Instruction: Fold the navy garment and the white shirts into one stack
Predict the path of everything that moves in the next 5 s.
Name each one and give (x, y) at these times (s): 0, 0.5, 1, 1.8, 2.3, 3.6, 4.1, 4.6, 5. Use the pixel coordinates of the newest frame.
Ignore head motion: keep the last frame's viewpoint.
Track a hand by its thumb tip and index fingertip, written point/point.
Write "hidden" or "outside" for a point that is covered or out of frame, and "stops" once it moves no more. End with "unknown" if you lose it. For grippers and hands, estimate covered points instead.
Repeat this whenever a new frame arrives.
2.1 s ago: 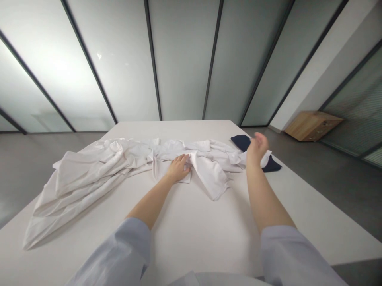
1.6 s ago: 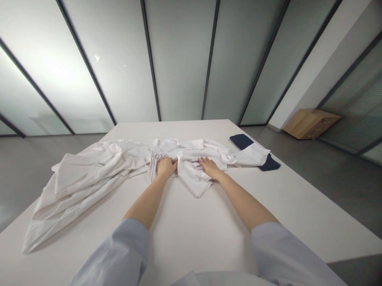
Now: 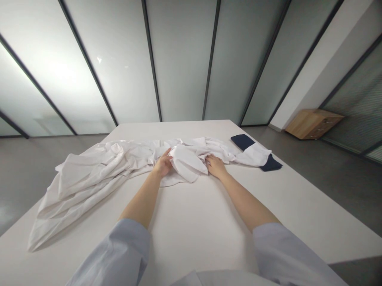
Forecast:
white button-up shirt: (190, 160) (189, 160) (188, 159) (191, 160) (188, 160) (194, 175) stops
left hand: (172, 158)/(172, 148) (173, 157)/(170, 149) (171, 156)/(170, 149) (184, 164)/(183, 156) (173, 153)/(177, 153) (175, 160)/(171, 156) (178, 161)/(174, 161) (169, 161)/(168, 157) (182, 176)/(182, 172)
right hand: (208, 163)/(204, 161) (206, 164)/(206, 169) (203, 159)/(206, 165) (209, 160)/(208, 157) (195, 174)/(196, 161) (205, 169)/(209, 163) (205, 159)/(208, 157) (212, 168)/(213, 159) (205, 166)/(207, 162)

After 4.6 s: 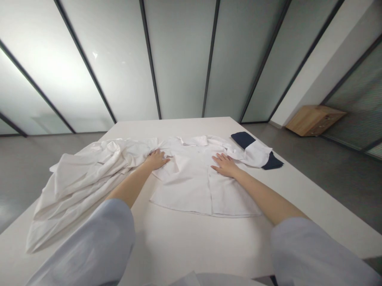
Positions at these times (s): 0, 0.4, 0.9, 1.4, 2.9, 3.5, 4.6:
white button-up shirt: (194, 175) (195, 175) (190, 175) (192, 181) (190, 195) (190, 190) (190, 187)
left hand: (168, 159)/(167, 156) (181, 175)/(181, 171) (159, 165)/(160, 164) (184, 167)/(179, 156) (185, 161)/(178, 156) (183, 159)/(178, 155) (178, 163)/(176, 159)
right hand: (211, 166)/(212, 157) (204, 164)/(207, 160) (204, 165)/(207, 159) (201, 174)/(204, 164) (191, 158)/(193, 152) (195, 158)/(198, 152) (203, 158)/(203, 156)

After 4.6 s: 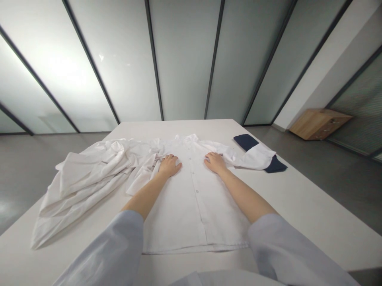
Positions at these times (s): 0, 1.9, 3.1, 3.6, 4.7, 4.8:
left hand: (181, 164)/(178, 160) (179, 165)/(178, 160) (179, 164)/(174, 156) (176, 157)/(176, 155) (174, 190)/(179, 182) (175, 183)/(176, 184)

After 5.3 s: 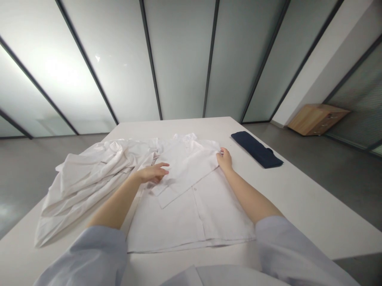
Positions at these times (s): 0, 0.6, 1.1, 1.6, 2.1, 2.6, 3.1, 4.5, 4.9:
left hand: (168, 174)/(171, 168) (169, 174)/(171, 167) (176, 168)/(174, 160) (175, 168)/(174, 161) (176, 165)/(174, 159) (174, 165)/(173, 159) (172, 163)/(172, 159) (151, 154)/(154, 149) (150, 155)/(150, 152)
right hand: (218, 153)/(220, 148) (215, 153)/(214, 155) (221, 144)/(222, 145) (215, 147)/(216, 147) (208, 148)/(212, 144) (206, 156)/(209, 150) (198, 165)/(198, 159) stops

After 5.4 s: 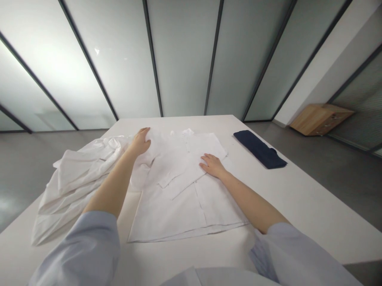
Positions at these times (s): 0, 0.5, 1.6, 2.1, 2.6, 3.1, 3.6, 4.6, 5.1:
white button-up shirt: (190, 180) (190, 180) (192, 179) (195, 180) (196, 173) (198, 171) (196, 171) (193, 178) (193, 181)
left hand: (150, 141)/(149, 128) (154, 153)/(152, 152) unknown
right hand: (200, 164)/(200, 158) (200, 164)/(200, 158) (181, 133)/(180, 134) (212, 165)/(210, 158) (216, 161)/(215, 166) (219, 147)/(219, 150) (226, 165)/(223, 164) (209, 166)/(211, 159) (204, 158)/(207, 151)

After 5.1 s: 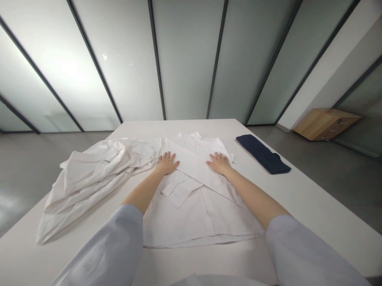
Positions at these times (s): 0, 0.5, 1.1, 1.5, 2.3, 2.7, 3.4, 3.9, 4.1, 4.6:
white button-up shirt: (196, 184) (196, 201) (195, 205) (194, 208) (195, 206) (195, 206) (195, 206) (195, 194) (196, 187) (194, 172)
left hand: (178, 162)/(175, 154) (178, 167)/(170, 165) (179, 162)/(175, 155) (177, 157)/(175, 154) (177, 152)/(180, 148) (183, 153)/(182, 148) (194, 166)/(187, 157) (195, 166)/(187, 156) (194, 162)/(187, 153) (191, 162)/(185, 158)
right hand: (207, 162)/(210, 155) (206, 170)/(210, 167) (200, 161)/(204, 155) (205, 153)/(205, 155) (206, 148)/(204, 146) (206, 149)/(204, 144) (198, 158)/(201, 151) (197, 159)/(200, 151) (193, 171)/(197, 161) (194, 161)/(199, 153)

